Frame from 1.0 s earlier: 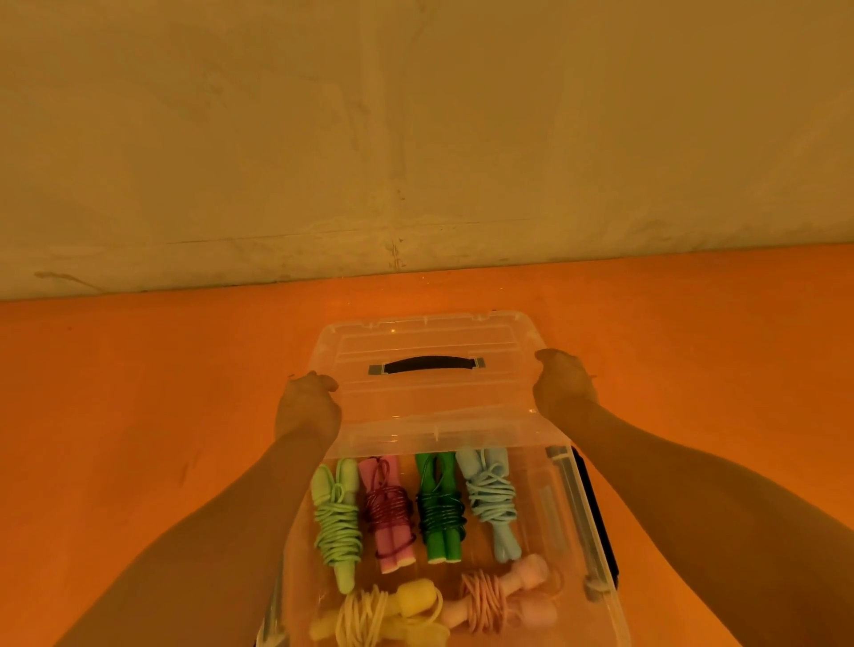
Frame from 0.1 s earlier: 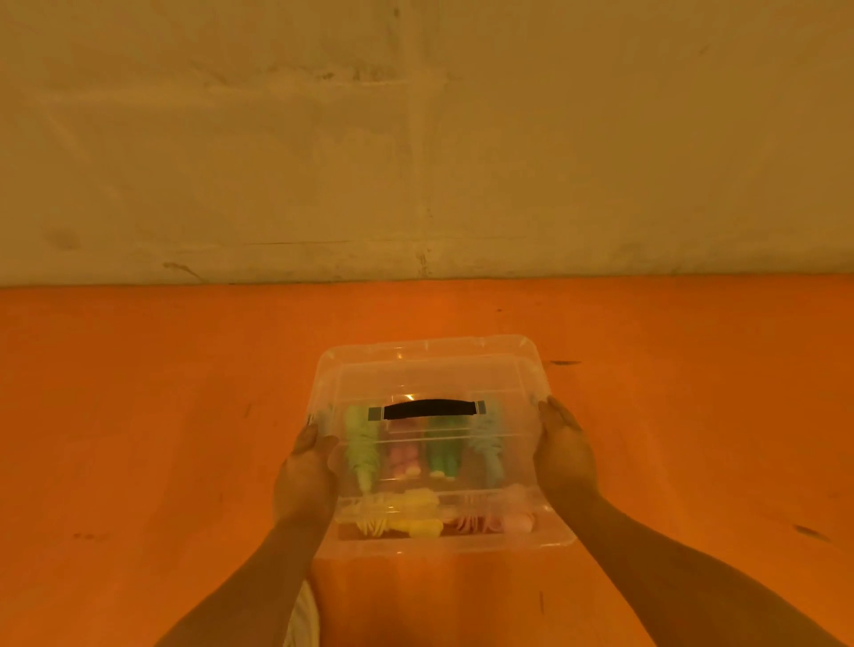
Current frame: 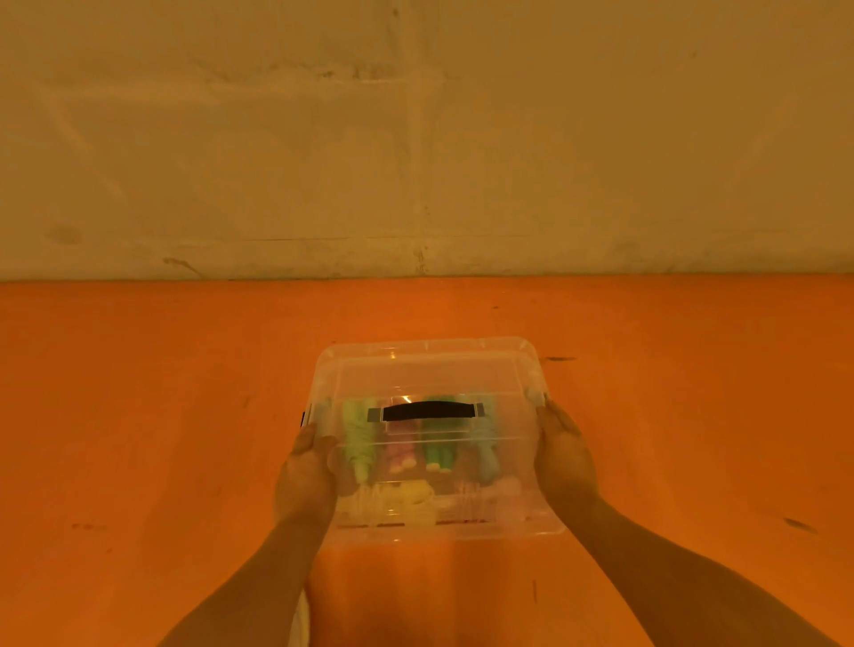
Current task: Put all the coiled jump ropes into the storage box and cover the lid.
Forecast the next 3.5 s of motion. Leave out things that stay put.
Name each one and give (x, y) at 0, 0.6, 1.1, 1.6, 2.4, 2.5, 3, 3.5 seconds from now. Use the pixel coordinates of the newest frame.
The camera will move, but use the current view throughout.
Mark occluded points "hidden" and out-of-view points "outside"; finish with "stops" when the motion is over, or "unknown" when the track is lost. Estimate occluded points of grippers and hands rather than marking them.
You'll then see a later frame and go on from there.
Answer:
clear plastic lid with black handle: (429, 422) (434, 439) stops

